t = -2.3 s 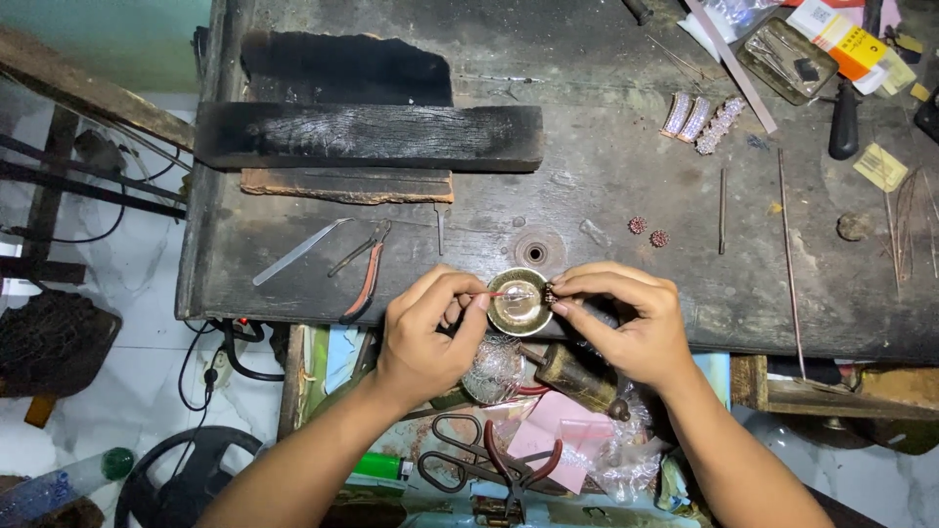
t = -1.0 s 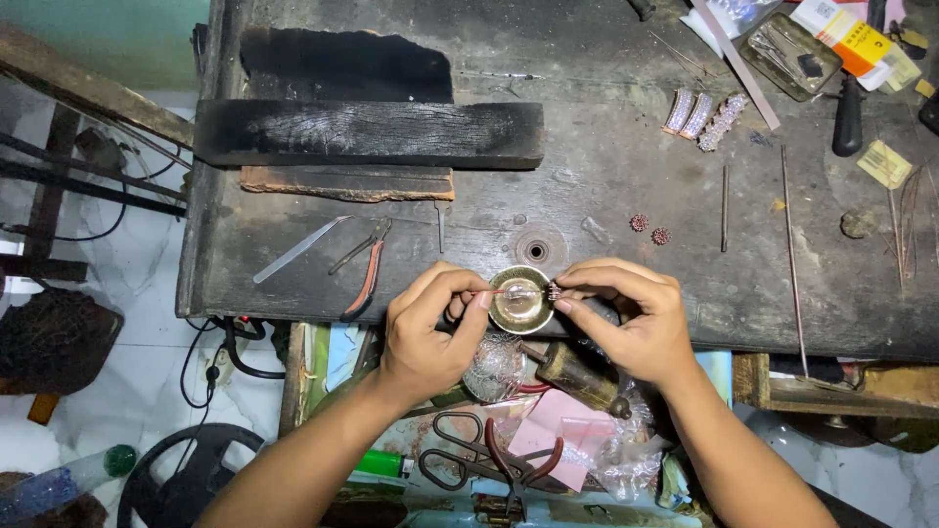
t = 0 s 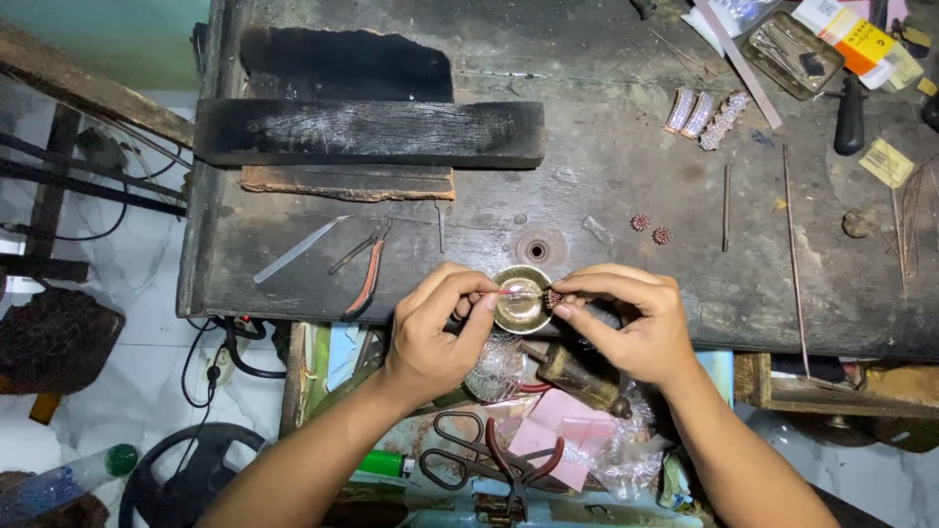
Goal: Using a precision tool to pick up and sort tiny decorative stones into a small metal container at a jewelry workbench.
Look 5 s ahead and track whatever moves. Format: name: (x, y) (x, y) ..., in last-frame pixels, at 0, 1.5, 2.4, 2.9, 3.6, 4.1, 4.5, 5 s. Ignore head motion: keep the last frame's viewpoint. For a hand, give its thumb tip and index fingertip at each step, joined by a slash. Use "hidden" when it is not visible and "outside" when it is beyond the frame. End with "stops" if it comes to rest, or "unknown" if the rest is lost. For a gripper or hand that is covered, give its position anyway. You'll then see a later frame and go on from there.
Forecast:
thin red-handled pick tool: (515, 292) (516, 293) (501, 297) (488, 303) (489, 303) stops
round copper flower ornament: (552, 298) (552, 297) (571, 304) (472, 172) hidden hidden (445, 125) (414, 123)
left hand: (494, 292)/(497, 290) (494, 294)/(499, 291) (483, 293)/(476, 276) (481, 302)/(485, 285) (481, 313)/(482, 291) (491, 309)/(486, 283) stops
right hand: (556, 304)/(557, 292) (555, 301)/(558, 294) (574, 309)/(594, 298) (485, 184)/(478, 144) (441, 130)/(433, 86) (472, 125)/(470, 83) (454, 134)/(446, 89) (425, 130)/(418, 81)

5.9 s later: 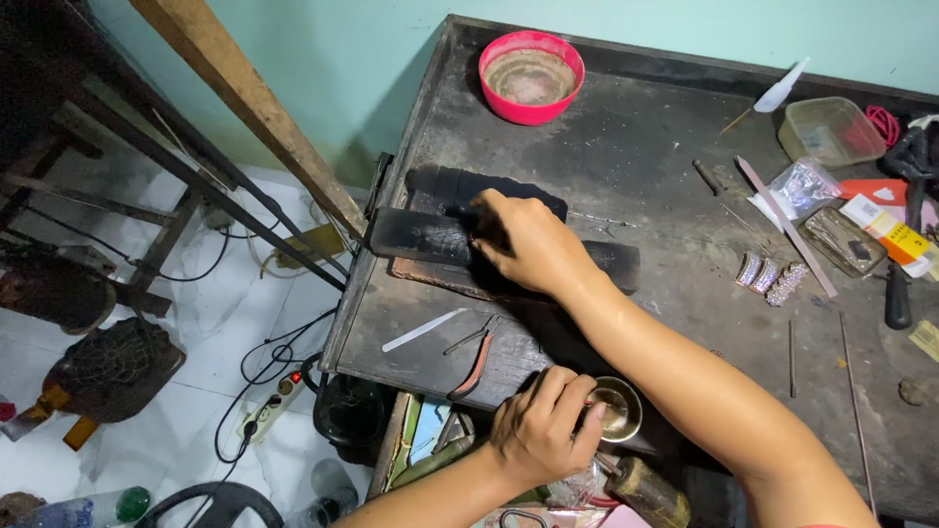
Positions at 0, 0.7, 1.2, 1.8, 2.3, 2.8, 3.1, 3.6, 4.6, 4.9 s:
round copper flower ornament: hidden (474, 239) (474, 239) (472, 239) (494, 241) (512, 244) stops
left hand: (598, 406)/(592, 384) (596, 405)/(590, 385) (599, 404)/(593, 386) (589, 401)/(585, 384) (589, 398)/(586, 381) (590, 399)/(587, 382) (592, 402)/(588, 385) (591, 400)/(586, 380) (582, 407)/(582, 395) (576, 403)/(581, 402)
right hand: (481, 244)/(476, 207) (638, 257)/(646, 224) (677, 343)/(689, 308) (476, 249)/(474, 204) (496, 246)/(495, 204) (509, 250)/(513, 211) (508, 251)/(514, 213) (562, 255)/(573, 217) (710, 366)/(713, 350) (705, 370)/(715, 352)

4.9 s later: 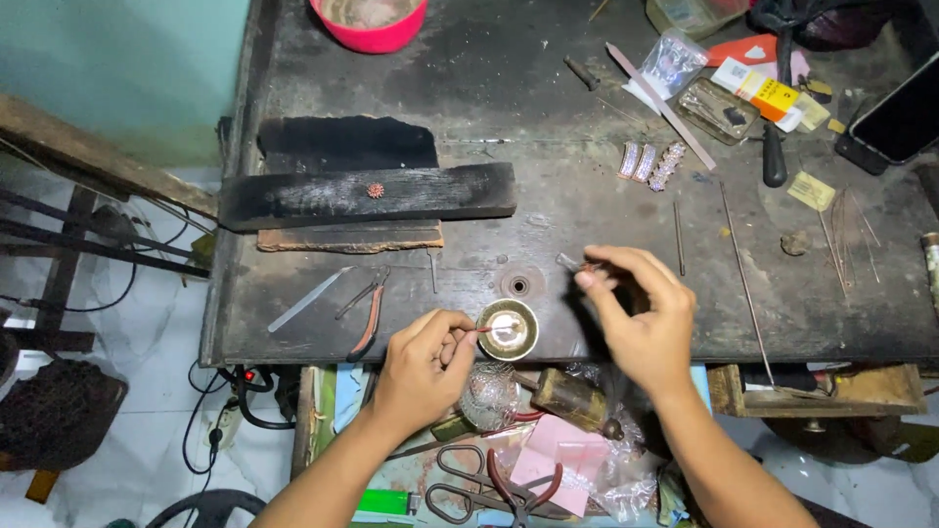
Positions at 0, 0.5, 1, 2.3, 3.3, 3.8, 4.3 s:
round copper flower ornament: (585, 270) (553, 301) (546, 305) (540, 309) (532, 323) stops
right hand: (583, 273)/(586, 252) (560, 316)/(557, 296) (556, 316)/(554, 299) (549, 317)/(547, 299) (540, 323)/(537, 318) stops

